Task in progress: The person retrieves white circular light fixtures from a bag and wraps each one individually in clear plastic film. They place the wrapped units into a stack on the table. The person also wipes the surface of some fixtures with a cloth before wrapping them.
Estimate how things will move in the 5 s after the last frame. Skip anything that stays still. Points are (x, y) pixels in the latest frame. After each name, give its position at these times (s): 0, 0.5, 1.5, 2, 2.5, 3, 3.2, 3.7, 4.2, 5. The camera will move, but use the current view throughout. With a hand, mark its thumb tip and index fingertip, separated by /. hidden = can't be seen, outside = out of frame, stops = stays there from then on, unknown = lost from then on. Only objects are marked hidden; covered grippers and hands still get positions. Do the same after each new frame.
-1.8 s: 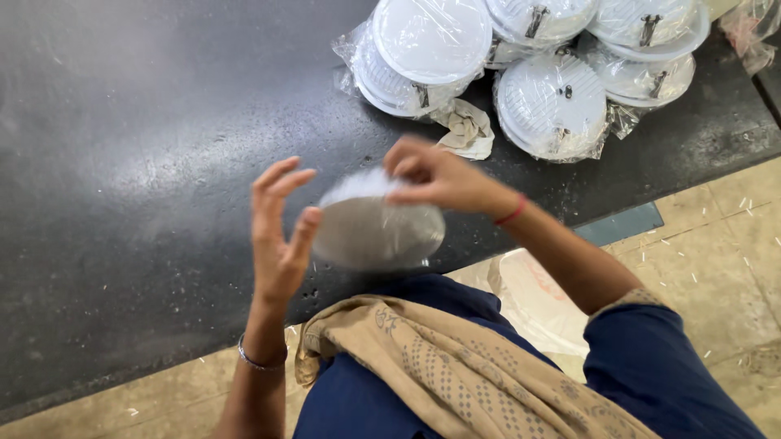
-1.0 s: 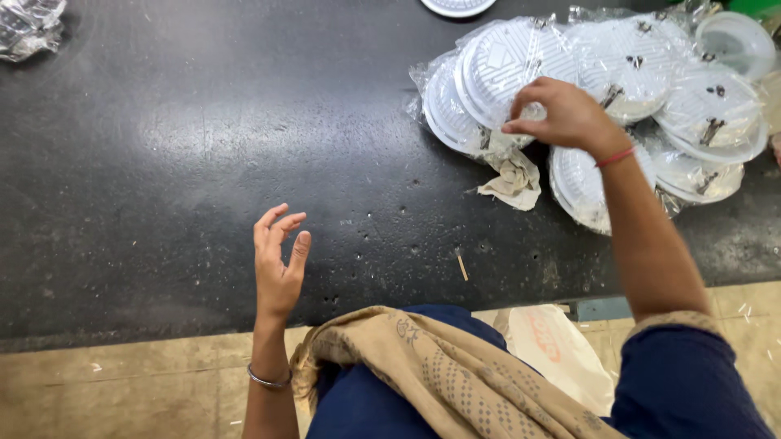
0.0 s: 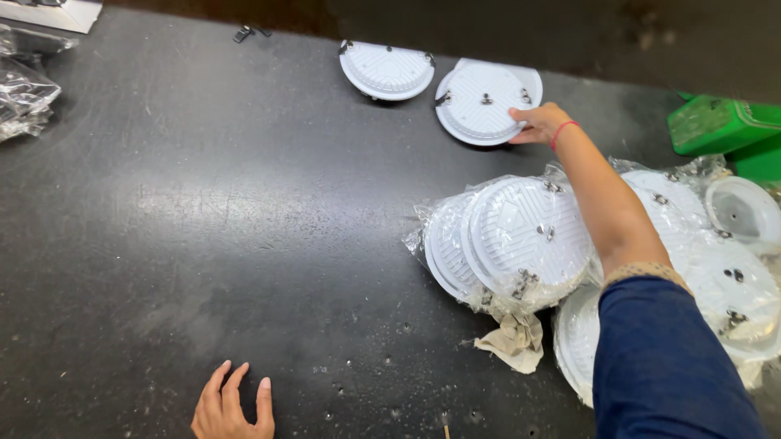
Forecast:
white round light fixture: (484, 102) (496, 99) (332, 216) (107, 390) (126, 371) (129, 348) (122, 348) (207, 342) (191, 408) (155, 344)
white round light fixture: (387, 67) (387, 67) (387, 67) (387, 67) (384, 60) (364, 174) (340, 226) (341, 285) (365, 316) (321, 320)
white round light fixture: hidden hidden hidden hidden hidden hidden hidden (95, 399) (95, 399) (62, 238)
white round light fixture: hidden hidden hidden hidden hidden hidden hidden hidden (332, 264) (232, 209)
left hand: (264, 381)/(242, 368) (268, 382)/(247, 370) (237, 334)/(235, 296) outside (70, 429)/(39, 421) (75, 411)/(62, 402) (72, 416)/(62, 405) (152, 402)/(120, 390) outside/(89, 438) (134, 258)/(108, 235)
right hand: (504, 109)/(509, 116) (515, 91)/(526, 101) (376, 192)/(384, 185) (388, 101)/(383, 106) (409, 85)/(416, 71) (398, 196)/(407, 179) (383, 244)/(387, 228) (403, 298)/(402, 290) (419, 305)/(413, 292) (220, 264)/(218, 226)

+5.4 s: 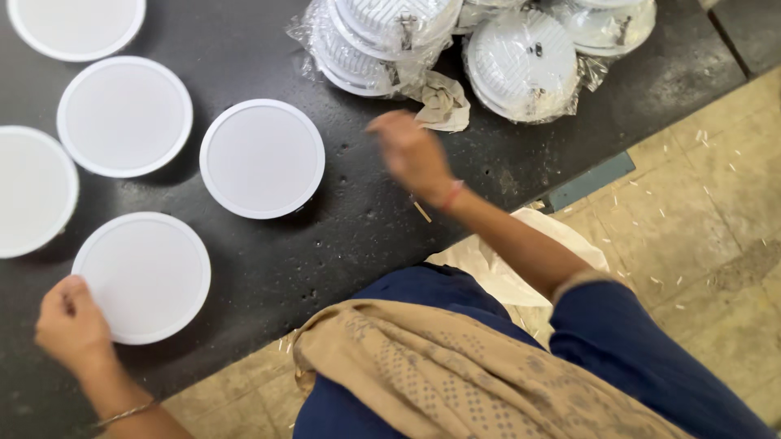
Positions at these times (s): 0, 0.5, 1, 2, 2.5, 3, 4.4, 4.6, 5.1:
white round light fixture: (142, 277) (176, 272) stops
off-white wiping cloth: (439, 102) (410, 132) (341, 330) (312, 312) (266, 323) (264, 296) (232, 299) (224, 333) (229, 331)
left hand: (74, 286)/(69, 284) (119, 318)/(65, 320) (297, 367)/(284, 313) (299, 344)/(297, 337) (247, 334)/(249, 342) (259, 320)/(244, 311) (178, 347)/(181, 315) (175, 351)/(177, 310) (175, 351)/(181, 337)
right hand: (383, 141)/(373, 132) (420, 123)/(411, 110) (361, 324)/(333, 326) (307, 292)/(291, 299) (272, 281)/(250, 261) (241, 226)/(237, 231) (242, 214)/(235, 212) (239, 237)/(221, 227) (214, 232)/(215, 235)

